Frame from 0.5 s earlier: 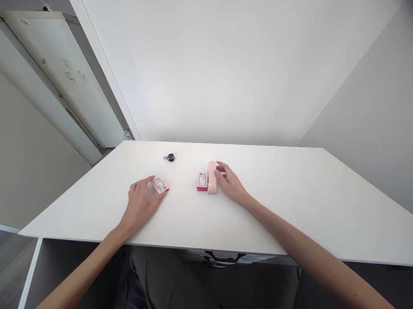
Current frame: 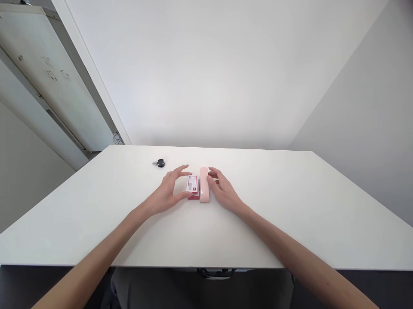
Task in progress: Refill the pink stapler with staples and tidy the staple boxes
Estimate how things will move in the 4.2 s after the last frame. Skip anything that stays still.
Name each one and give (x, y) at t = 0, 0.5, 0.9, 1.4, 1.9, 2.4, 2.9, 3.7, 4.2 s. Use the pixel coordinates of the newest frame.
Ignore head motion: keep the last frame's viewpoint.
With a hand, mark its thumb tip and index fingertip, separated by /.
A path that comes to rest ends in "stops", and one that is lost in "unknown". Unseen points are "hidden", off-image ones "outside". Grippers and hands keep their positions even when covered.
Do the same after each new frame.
black-headed keys: (159, 163) (159, 163) (159, 163) (159, 163) (162, 163) (163, 165) (167, 170) (195, 174) (194, 176)
left hand: (192, 191)/(189, 166) (175, 171)/(176, 169) (172, 174)/(173, 172) (168, 170)/(168, 162) (168, 171)/(164, 159) (168, 172)/(165, 161) (169, 173)/(171, 166) (183, 184)/(197, 166) (177, 179)/(178, 167)

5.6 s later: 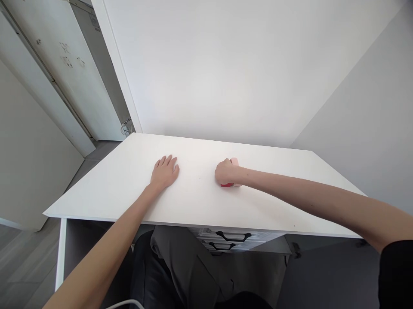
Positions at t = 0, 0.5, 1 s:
pink stapler: hidden (276, 170) (296, 172)

